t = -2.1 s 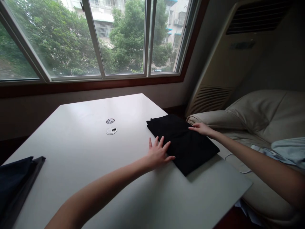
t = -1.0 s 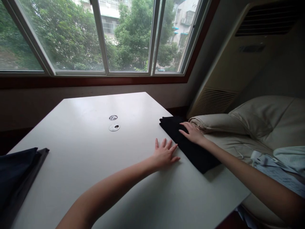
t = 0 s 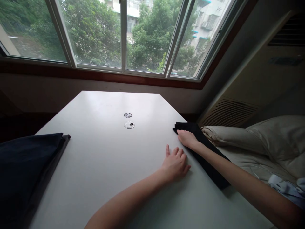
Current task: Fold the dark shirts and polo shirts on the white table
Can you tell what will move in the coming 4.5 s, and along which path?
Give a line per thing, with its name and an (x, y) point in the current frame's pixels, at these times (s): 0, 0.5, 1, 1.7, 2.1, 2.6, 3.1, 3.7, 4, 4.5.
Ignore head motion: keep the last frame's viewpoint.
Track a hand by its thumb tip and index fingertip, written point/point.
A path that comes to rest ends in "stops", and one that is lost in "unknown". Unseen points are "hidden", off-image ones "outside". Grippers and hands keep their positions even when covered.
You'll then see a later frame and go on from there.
navy short-sleeved collared shirt: (24, 172) (24, 172) (24, 172) (24, 172) outside hidden hidden (106, 225) (104, 227) outside
left hand: (193, 167)/(186, 159) (190, 166)/(185, 159) (185, 197)/(182, 175) (17, 220)/outside outside unknown
right hand: (180, 135)/(179, 135) (174, 132)/(174, 130) (151, 128)/(149, 127) stops

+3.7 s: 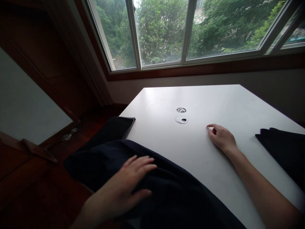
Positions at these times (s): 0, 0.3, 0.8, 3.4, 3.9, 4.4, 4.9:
navy short-sleeved collared shirt: (152, 184) (151, 185) (151, 189) hidden hidden (207, 208) (196, 194)
left hand: (147, 192)/(157, 169) (91, 175)/(108, 152) (118, 167)/(116, 170) unknown

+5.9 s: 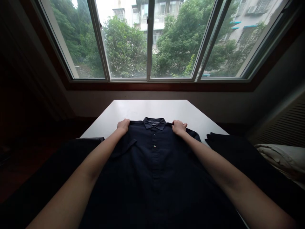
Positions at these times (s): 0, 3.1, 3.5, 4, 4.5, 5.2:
navy short-sleeved collared shirt: (156, 175) (157, 195) (157, 180) (152, 177) (149, 172) (156, 174)
left hand: (126, 125)/(129, 125) (107, 186)/(111, 181) (111, 160)/(114, 160) (106, 146)/(108, 147) (102, 144)/(101, 147) (106, 153)/(112, 149)

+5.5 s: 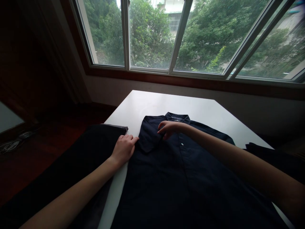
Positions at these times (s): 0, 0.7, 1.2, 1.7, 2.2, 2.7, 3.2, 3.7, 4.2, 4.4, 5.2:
navy short-sleeved collared shirt: (186, 176) (186, 177) (185, 171) (183, 170) (183, 171) (182, 171) (183, 179) (183, 179) (176, 169) (176, 166) (175, 169)
left hand: (134, 143)/(139, 140) (134, 143)/(137, 144) (132, 141)/(135, 143) (130, 141)/(132, 143) (131, 140)/(132, 141) (136, 142)/(136, 138) (138, 143)/(139, 141) (183, 149)/(183, 146) (241, 157)/(242, 155) (226, 140)/(225, 138) (212, 137)/(214, 136)
right hand: (156, 135)/(157, 131) (160, 132)/(161, 129) (145, 119)/(147, 120) (147, 117)/(148, 118) (147, 117)/(148, 118) (151, 121)/(151, 119) (219, 164)/(214, 152) (254, 183)/(250, 169) (255, 184)/(257, 171) (256, 185)/(255, 171) (256, 185)/(249, 170)

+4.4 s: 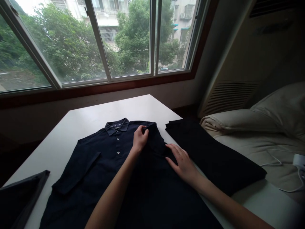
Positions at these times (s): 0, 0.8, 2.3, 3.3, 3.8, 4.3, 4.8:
navy short-sleeved collared shirt: (119, 178) (120, 181) (122, 180) (124, 180) (121, 186) stops
left hand: (147, 130)/(147, 129) (139, 132)/(141, 131) (154, 124)/(155, 121) (152, 122)/(152, 122) (168, 148)/(168, 145) (164, 145)/(165, 144) (157, 147)/(165, 142)
right hand: (168, 157)/(166, 146) (168, 157)/(163, 147) (169, 157)/(166, 148) (170, 157)/(168, 147) (172, 157)/(169, 152) (168, 158)/(166, 149) (168, 157)/(167, 149)

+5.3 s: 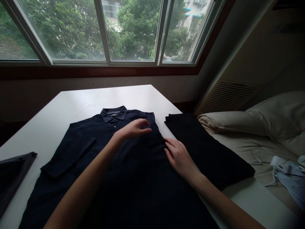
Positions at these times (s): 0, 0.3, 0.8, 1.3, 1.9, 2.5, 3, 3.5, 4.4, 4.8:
navy short-sleeved collared shirt: (115, 173) (116, 171) (121, 169) (123, 168) (125, 173) (125, 173) (125, 173) (127, 177) (119, 176) (119, 176)
left hand: (149, 130)/(149, 127) (139, 124)/(137, 123) (138, 123)/(137, 122) (135, 122)/(136, 121) (135, 123)/(136, 123) (136, 124)/(137, 124) (119, 130)/(121, 126) (72, 145)/(73, 135) (69, 145)/(67, 135) (69, 145)/(67, 136)
right hand: (167, 149)/(161, 143) (166, 150)/(161, 141) (168, 143)/(165, 138) (146, 124)/(148, 117) unknown

